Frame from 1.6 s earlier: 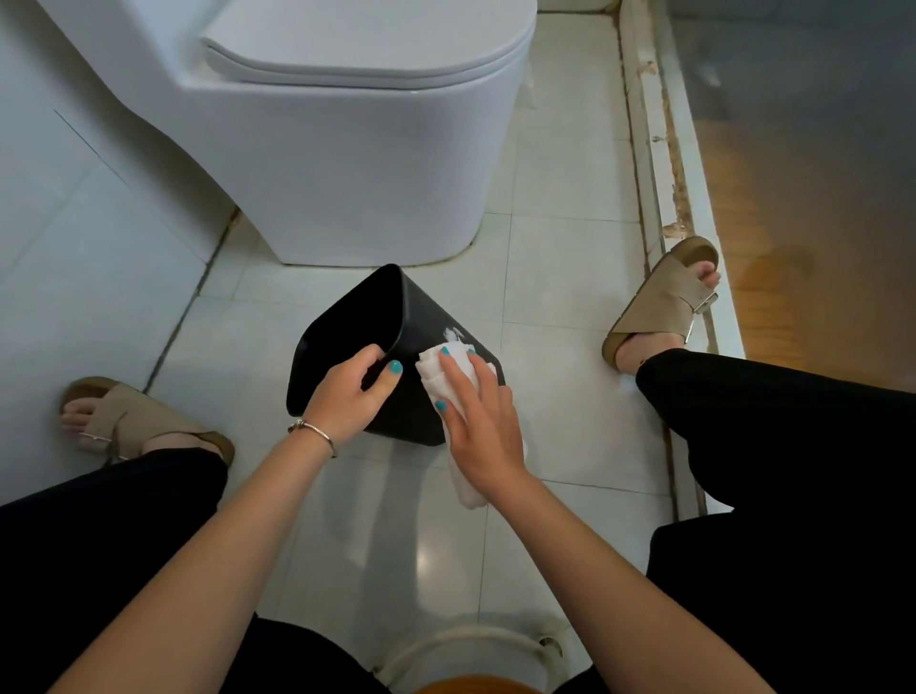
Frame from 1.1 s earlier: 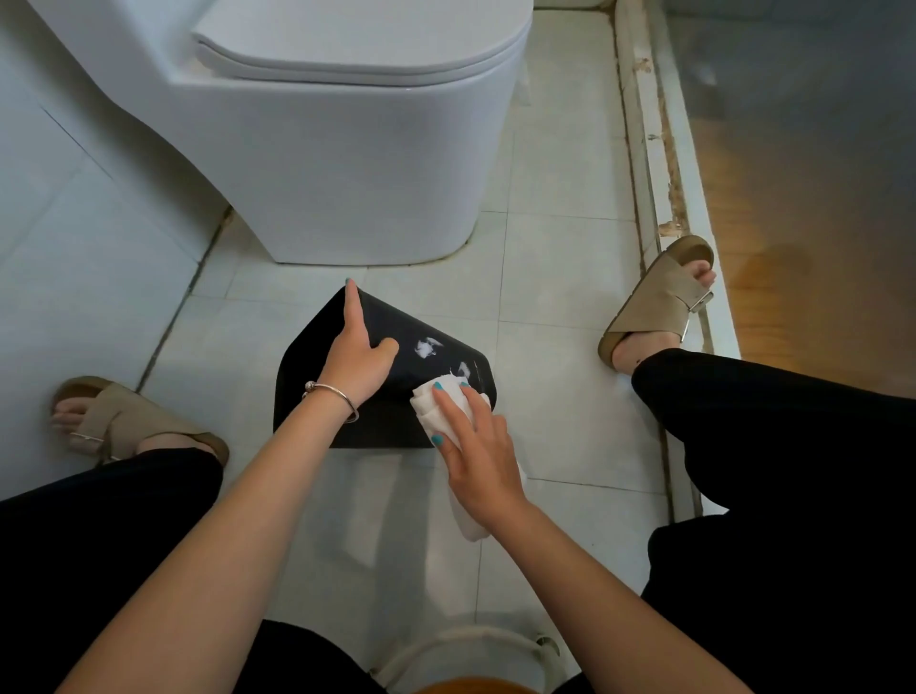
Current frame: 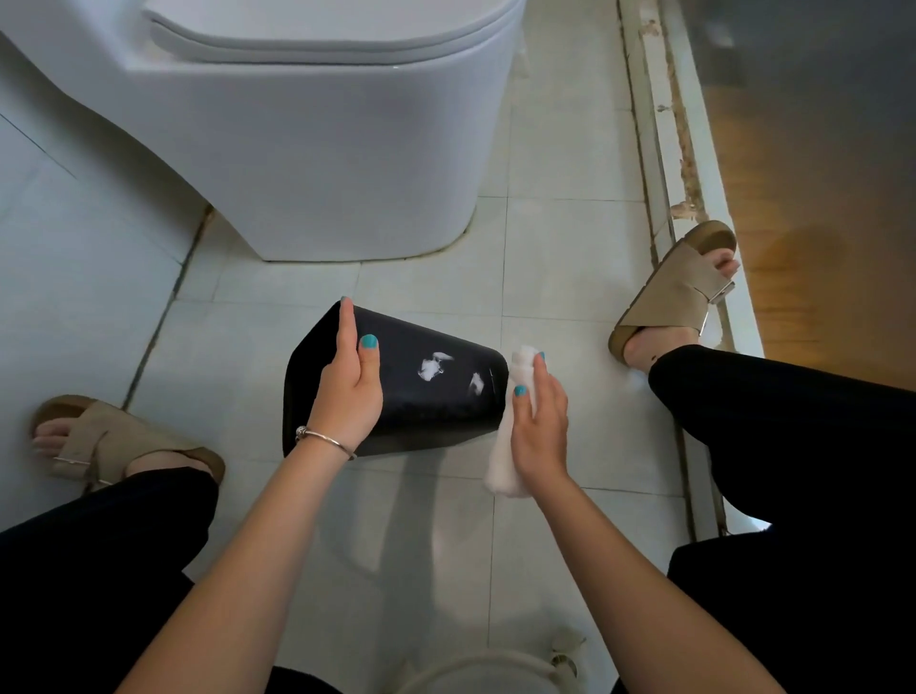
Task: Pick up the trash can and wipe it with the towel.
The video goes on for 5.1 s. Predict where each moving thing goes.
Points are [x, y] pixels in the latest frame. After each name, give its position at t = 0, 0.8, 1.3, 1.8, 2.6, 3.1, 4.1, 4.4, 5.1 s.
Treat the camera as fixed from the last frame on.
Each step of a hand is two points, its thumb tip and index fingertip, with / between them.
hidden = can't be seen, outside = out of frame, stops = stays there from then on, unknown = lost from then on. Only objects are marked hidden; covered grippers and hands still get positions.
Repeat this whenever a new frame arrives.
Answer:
white towel: [510, 425] [504, 423] [491, 415] [486, 415] [500, 412] [497, 420] [484, 398] [465, 425] [470, 413]
left hand: [368, 336]/[343, 294] [399, 331]/[381, 289] [387, 331]/[363, 290] [379, 335]/[354, 294] [364, 338]/[342, 294] [385, 333]/[364, 286] [361, 339]/[337, 296] [356, 325]/[330, 284] [353, 349]/[324, 304]
right hand: [522, 386]/[540, 353] [506, 387]/[507, 351] [490, 379]/[487, 341] [485, 380]/[482, 340] [497, 382]/[498, 343] [494, 382]/[492, 346] [480, 365]/[475, 329] [462, 393]/[461, 349] [469, 381]/[469, 340]

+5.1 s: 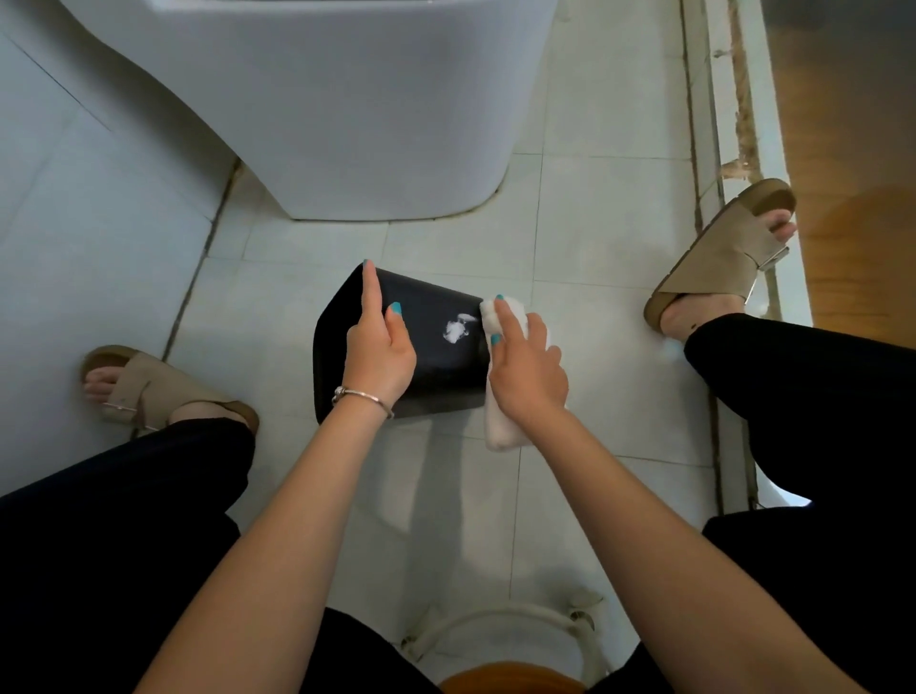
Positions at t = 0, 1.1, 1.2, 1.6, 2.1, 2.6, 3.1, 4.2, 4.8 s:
black trash can: [412, 345] [432, 341] [429, 344] [416, 344] [403, 356] [422, 343] stops
white towel: [502, 375] [531, 402] [540, 388] [496, 391] [495, 366] [479, 369] [478, 382] [491, 371] [460, 366]
left hand: [389, 305]/[360, 259] [431, 316]/[405, 258] [438, 318]/[413, 260] [381, 306]/[353, 259] [366, 320]/[334, 274] [396, 303]/[366, 256] [411, 301]/[382, 252] [380, 277]/[373, 256] [385, 284]/[374, 258]
right hand: [502, 342]/[503, 301] [531, 365]/[533, 325] [544, 348]/[546, 315] [492, 357]/[490, 316] [493, 331]/[486, 294] [475, 331]/[469, 289] [471, 338]/[462, 294] [483, 320]/[481, 286] [444, 316]/[442, 274]

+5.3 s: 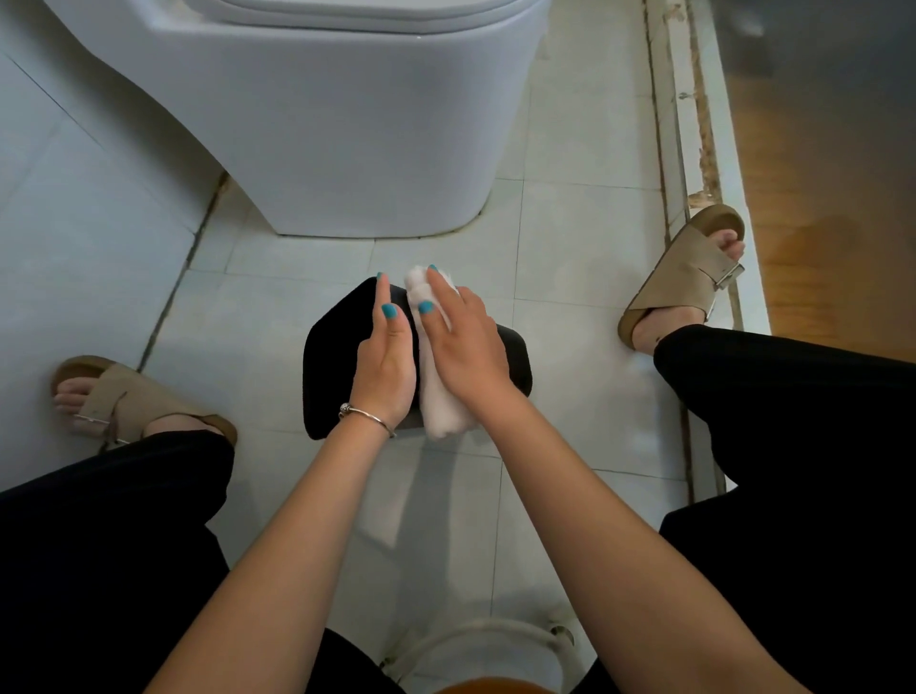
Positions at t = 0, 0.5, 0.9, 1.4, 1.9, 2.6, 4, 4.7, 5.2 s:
white towel: [437, 355] [455, 338] [447, 319] [442, 294] [454, 311] [462, 297] [438, 313] [468, 319] [493, 332]
left hand: [388, 297]/[379, 272] [408, 294]/[401, 266] [408, 309]/[388, 276] [428, 301]/[407, 265] [413, 319]/[398, 284] [441, 308]/[425, 274] [409, 316]/[367, 280] [429, 327]/[385, 270] [435, 348]/[387, 274]
right hand: [426, 300]/[431, 267] [438, 328]/[480, 281] [434, 288]/[464, 253] [435, 273]/[449, 238] [451, 283]/[455, 253] [466, 261]/[467, 236] [435, 286]/[444, 260] [464, 294]/[475, 269] [491, 309]/[500, 287]

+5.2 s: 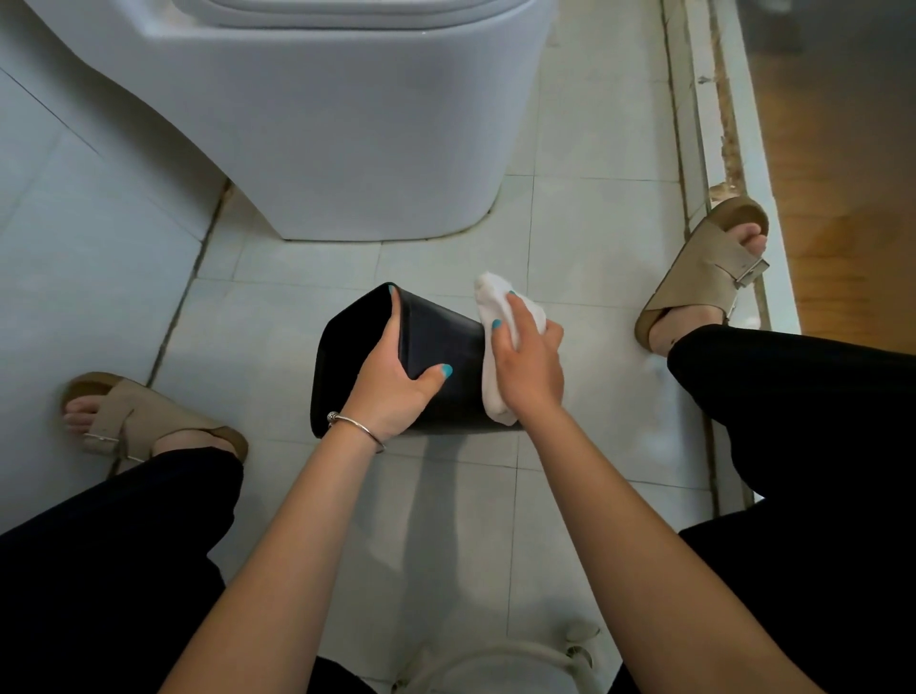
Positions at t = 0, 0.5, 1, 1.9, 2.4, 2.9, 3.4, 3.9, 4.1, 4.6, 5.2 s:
black trash can: [424, 362] [430, 359] [428, 357] [428, 360] [420, 362] [426, 361] [414, 362] [404, 373] [401, 368] [393, 369] [390, 366]
white towel: [505, 343] [470, 322] [489, 329] [488, 332] [494, 337] [536, 353] [546, 359] [459, 333] [455, 331] [449, 341] [442, 352]
left hand: [445, 364]/[393, 287] [448, 363]/[404, 284] [454, 362]/[418, 285] [446, 363]/[402, 284] [424, 357]/[377, 286] [444, 359]/[396, 283] [438, 365]/[399, 286] [424, 384]/[390, 302] [414, 379]/[380, 298] [402, 374]/[375, 303] [396, 375]/[374, 306]
right hand: [503, 319]/[512, 295] [467, 303]/[472, 266] [491, 300]/[491, 276] [482, 306]/[492, 280] [490, 314]/[494, 289] [545, 326]/[546, 309] [570, 333]/[589, 323] [466, 310]/[476, 288] [437, 348]/[467, 289] [467, 398]/[436, 317] [418, 380]/[439, 320]

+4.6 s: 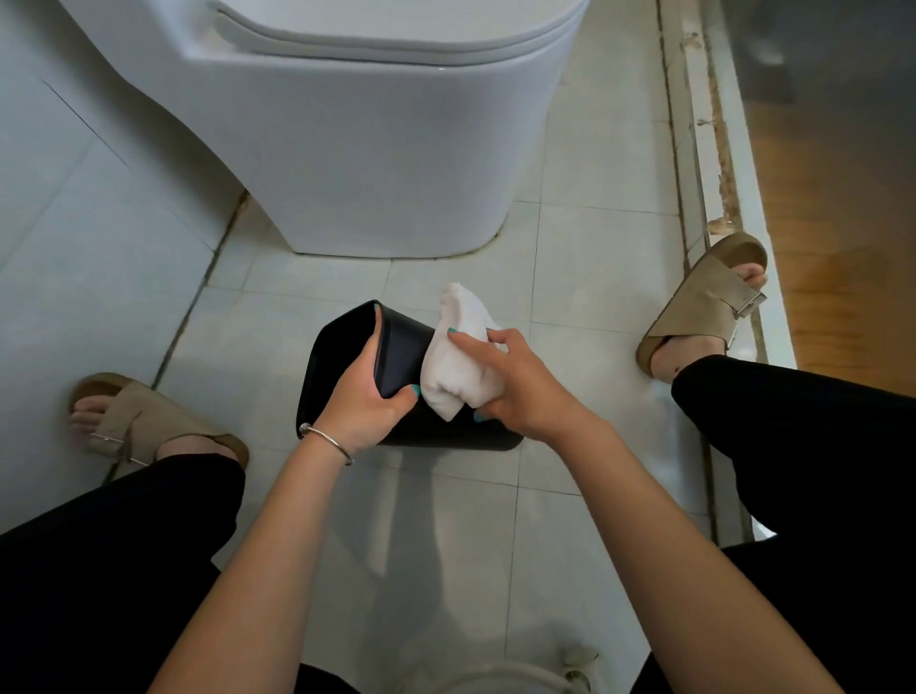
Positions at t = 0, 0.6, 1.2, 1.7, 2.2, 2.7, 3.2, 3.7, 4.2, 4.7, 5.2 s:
white towel: [461, 356] [455, 366] [453, 374] [461, 390] [465, 420] [487, 418] [496, 408] [505, 413] [470, 397] [536, 426] [504, 422]
left hand: [415, 386]/[391, 317] [409, 387]/[390, 319] [410, 390]/[393, 323] [419, 393]/[408, 324] [420, 401]/[389, 333] [429, 394]/[413, 323] [437, 396]/[406, 316] [440, 388]/[406, 307] [456, 380]/[430, 311] [443, 377]/[409, 299] [433, 374]/[397, 299]
right hand: [476, 413]/[450, 332] [431, 393]/[452, 336] [433, 404]/[442, 338] [431, 391]/[445, 338] [442, 376]/[457, 336] [471, 357]/[488, 333] [478, 346]/[485, 324] [492, 356]/[502, 329] [455, 350]/[464, 313] [531, 375]/[542, 360] [504, 364]/[518, 343]

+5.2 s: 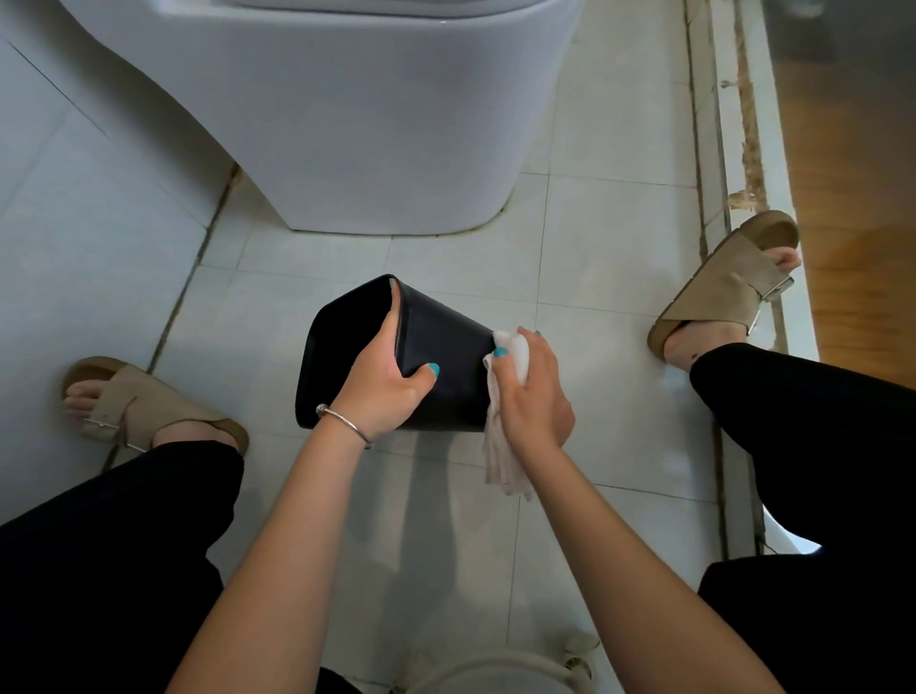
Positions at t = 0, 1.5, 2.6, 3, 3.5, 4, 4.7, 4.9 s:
black trash can: [408, 359] [397, 361] [410, 366] [411, 377] [413, 386] [419, 388] stops
white towel: [508, 412] [435, 404] [524, 425] [505, 456] [499, 469] [493, 486] [491, 498] [489, 499]
left hand: [433, 363]/[395, 282] [385, 353]/[340, 296] [429, 344]/[390, 277] [439, 358]/[396, 294] [439, 345]/[421, 357] [415, 308]/[396, 363] [441, 307]/[408, 358] [429, 322]/[409, 359]
right hand: [509, 352]/[524, 328] [419, 395]/[435, 353] [520, 375]/[532, 338] [490, 409]/[497, 366] [481, 417]/[486, 374] [472, 436]/[477, 390] [468, 449]/[473, 403] [464, 452]/[469, 406]

